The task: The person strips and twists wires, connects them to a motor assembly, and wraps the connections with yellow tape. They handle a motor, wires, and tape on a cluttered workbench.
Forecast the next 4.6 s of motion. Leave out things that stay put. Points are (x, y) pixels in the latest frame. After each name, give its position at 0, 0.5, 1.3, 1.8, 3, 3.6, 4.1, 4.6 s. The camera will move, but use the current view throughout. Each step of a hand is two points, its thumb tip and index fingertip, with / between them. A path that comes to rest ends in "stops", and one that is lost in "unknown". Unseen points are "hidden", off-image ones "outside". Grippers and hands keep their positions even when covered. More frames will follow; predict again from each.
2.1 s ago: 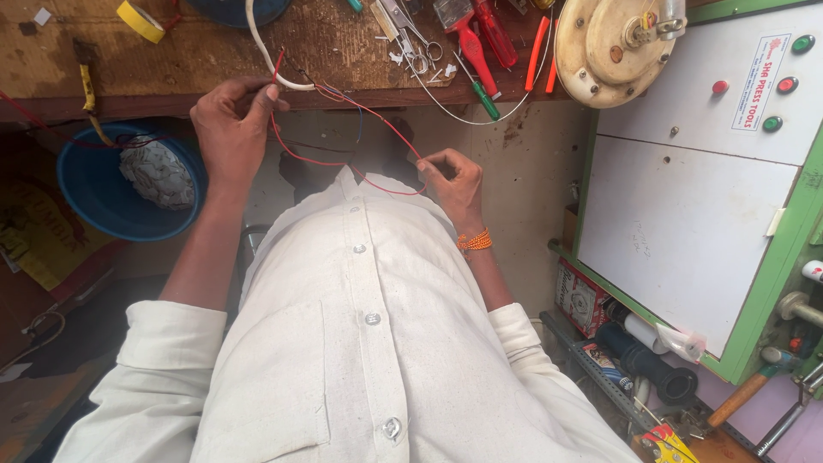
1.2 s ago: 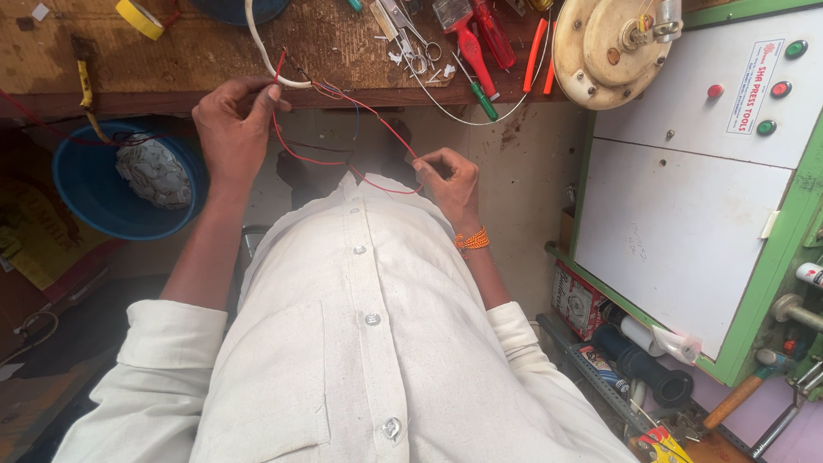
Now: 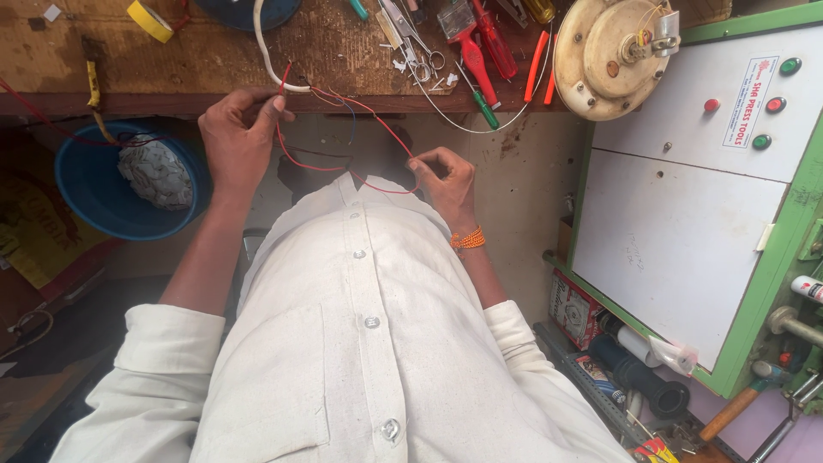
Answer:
red test lead wires: (359, 179) (359, 175) (379, 153) (348, 167) (334, 165) (375, 173) (374, 171) (436, 145)
left hand: (280, 99)/(279, 96) (278, 97)/(277, 94) (271, 98)/(273, 96) (259, 100)/(262, 97) (247, 96)/(248, 92) (302, 189)/(307, 177) (207, 269)/(227, 245) unknown
right hand: (414, 162)/(416, 164) (416, 156)/(421, 155) (479, 126)/(486, 116) (387, 80)/(389, 50) (313, 16)/outside (487, 125)/(486, 119) (505, 124)/(505, 130) (583, 131)/(582, 129)

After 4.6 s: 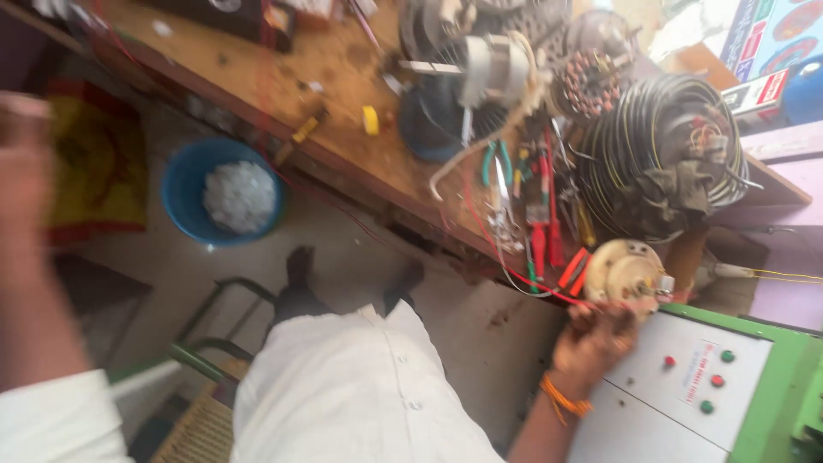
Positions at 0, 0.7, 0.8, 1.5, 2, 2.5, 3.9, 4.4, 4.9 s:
yellow tape roll: (370, 120) (370, 120) (370, 120) (370, 120) (370, 120) (370, 120) (370, 120) (384, 138) (417, 167)
red test lead wires: (508, 273) (440, 379) (434, 389) (431, 285) hidden hidden hidden hidden hidden
grey fan motor with white cable: (495, 69) (495, 69) (495, 69) (495, 69) (495, 69) (495, 81) (518, 85) stops
right hand: (619, 307)/(617, 307) outside outside (544, 397)/(550, 401) (510, 148)/(520, 137) (519, 155)/(507, 151) (525, 236)/(518, 233) (475, 169)/(466, 163) (438, 145)/(421, 155)

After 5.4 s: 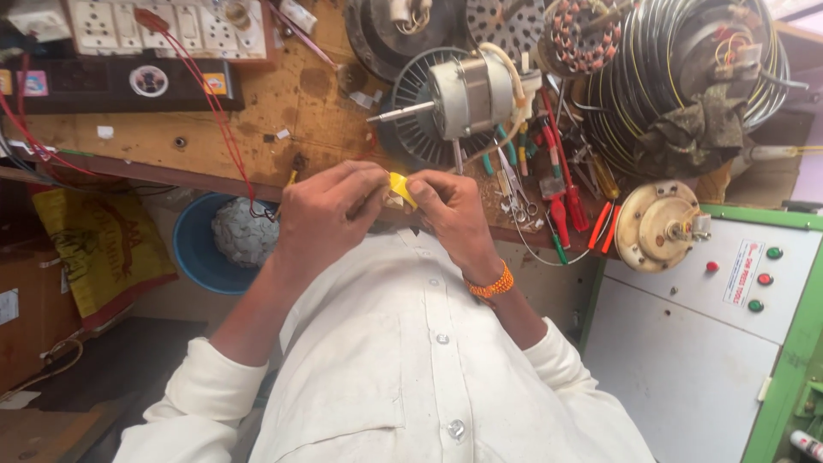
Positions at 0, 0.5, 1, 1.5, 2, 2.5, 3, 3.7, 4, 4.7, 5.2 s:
yellow tape roll: (401, 189) (403, 199) (397, 200) (404, 196) (407, 198) (406, 193) (400, 191) (402, 189) (430, 173) (428, 142) (425, 145)
grey fan motor with white cable: (473, 95) (473, 95) (473, 95) (473, 95) (473, 95) (473, 95) (473, 95) (473, 95) (473, 95) (492, 100) (488, 100)
left hand: (381, 190)/(381, 179) (388, 203)/(384, 190) (381, 189)/(378, 179) (399, 205)/(391, 188) (397, 198)/(388, 191) (388, 189)/(382, 172) (388, 182)/(382, 171) (397, 167)/(391, 163) (380, 131)/(370, 119) (417, 120)/(420, 115) (416, 124)/(422, 129)
right hand: (412, 185)/(403, 199) (412, 196)/(401, 204) (402, 201)/(404, 204) (407, 202)/(404, 199) (417, 200)/(408, 198) (417, 195)/(408, 191) (402, 197)/(405, 190) (407, 196)/(410, 192) (437, 180)/(429, 179) (427, 153)/(424, 141) (428, 159)/(422, 146)

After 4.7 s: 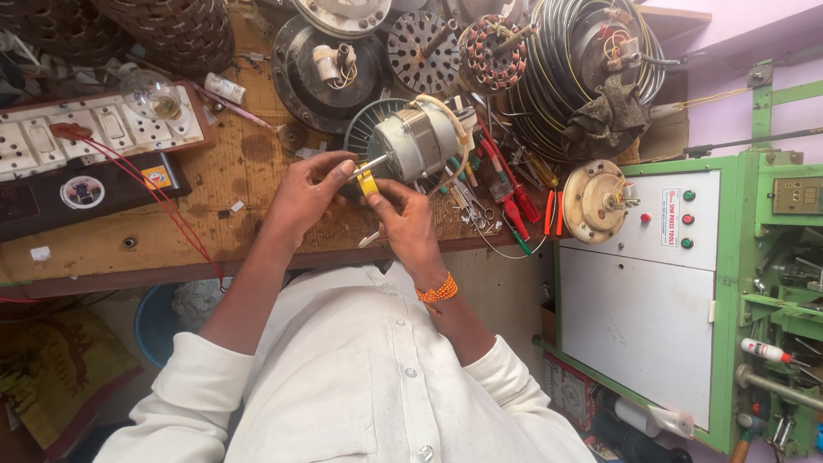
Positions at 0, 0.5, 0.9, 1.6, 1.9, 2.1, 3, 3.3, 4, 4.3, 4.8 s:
yellow tape roll: (368, 184) (365, 188) (365, 188) (346, 142) (341, 136) (339, 146) (360, 168) (362, 183) (358, 196) (363, 201) (358, 222)
grey fan motor with white cable: (418, 140) (414, 141) (411, 142) (421, 124) (420, 124) (404, 118) (435, 139) (427, 135) (403, 135) (415, 134) (380, 144)
left hand: (352, 166)/(354, 159) (352, 170)/(360, 171) (348, 173)/(350, 158) (348, 174)/(346, 162) (351, 173)/(343, 161) (353, 177)/(351, 147) (365, 195)/(358, 137) (354, 193)/(349, 153) (345, 188)/(345, 181) (343, 184)/(344, 169) (332, 197)/(331, 187)
right hand: (369, 196)/(364, 184) (371, 201)/(363, 188) (369, 199)/(361, 187) (353, 145)/(345, 133) (334, 113)/(334, 96) (365, 151)/(355, 150) (348, 200)/(338, 175) (361, 205)/(354, 193) (367, 211)/(362, 202) (370, 222)/(365, 205) (366, 245)/(364, 231)

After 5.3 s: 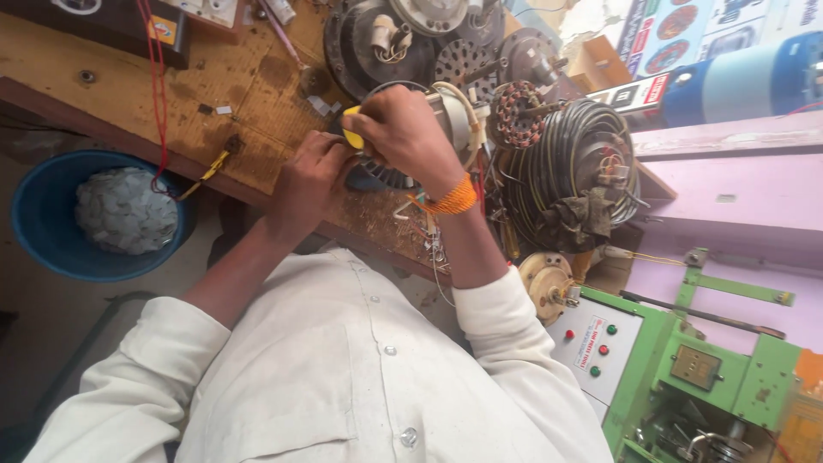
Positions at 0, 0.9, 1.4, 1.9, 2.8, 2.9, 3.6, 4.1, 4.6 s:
yellow tape roll: (352, 126) (355, 124) (354, 121) (385, 177) (397, 163) (380, 128) (389, 136) (379, 170) (398, 186)
grey fan motor with white cable: (446, 125) (420, 155) (433, 127) (446, 149) (439, 134) (447, 126) (444, 147) (448, 145) (434, 139)
left hand: (354, 163)/(353, 151) (342, 173)/(353, 156) (354, 165)/(363, 144) (387, 165)/(381, 158) (365, 164)/(367, 153) (364, 161)/(362, 151) (370, 169)/(392, 140) (386, 172)/(390, 153) (369, 160)/(363, 152)
right hand: (351, 119)/(366, 143) (351, 115)/(376, 132) (391, 124)/(384, 127) (377, 188)/(390, 164) (397, 176)/(399, 164) (382, 137)/(390, 128) (413, 221)/(401, 215) (381, 184)/(383, 162) (400, 205)/(403, 186)

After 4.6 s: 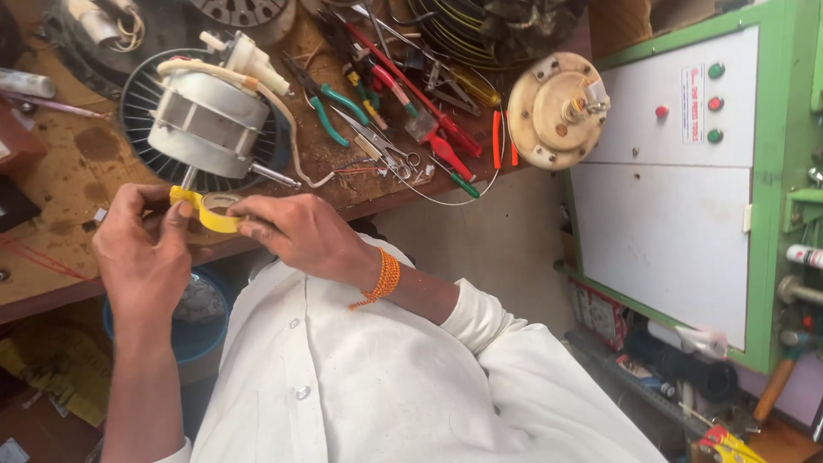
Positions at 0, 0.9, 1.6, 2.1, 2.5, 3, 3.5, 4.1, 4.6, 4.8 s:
yellow tape roll: (221, 213) (182, 201) (184, 183) (184, 185) (177, 193) (172, 200) (202, 217) (215, 214) (159, 245) (103, 204)
steel scissors: (383, 148) (395, 159) (396, 147) (410, 140) (461, 167) (306, 234) (213, 210) (219, 190) (262, 216) (412, 176)
grey fan motor with white cable: (210, 122) (218, 134) (223, 112) (219, 112) (226, 120) stops
left hand: (180, 206)/(171, 200) (160, 186)/(150, 185) (160, 160)/(156, 143) (159, 157)/(157, 155) (174, 203)/(152, 164) (170, 207)/(174, 179) (177, 220)/(199, 190) (191, 218)/(223, 194) (184, 253)/(124, 227) (140, 212)/(45, 187)
right hand: (243, 230)/(231, 205) (414, 179)/(417, 160) (424, 164)/(428, 149) (441, 171)/(441, 145) (434, 213)/(436, 195) (360, 305)/(355, 239) (232, 258)/(301, 195) (251, 225)/(294, 176) (336, 288)/(323, 225) (434, 246)/(431, 201)

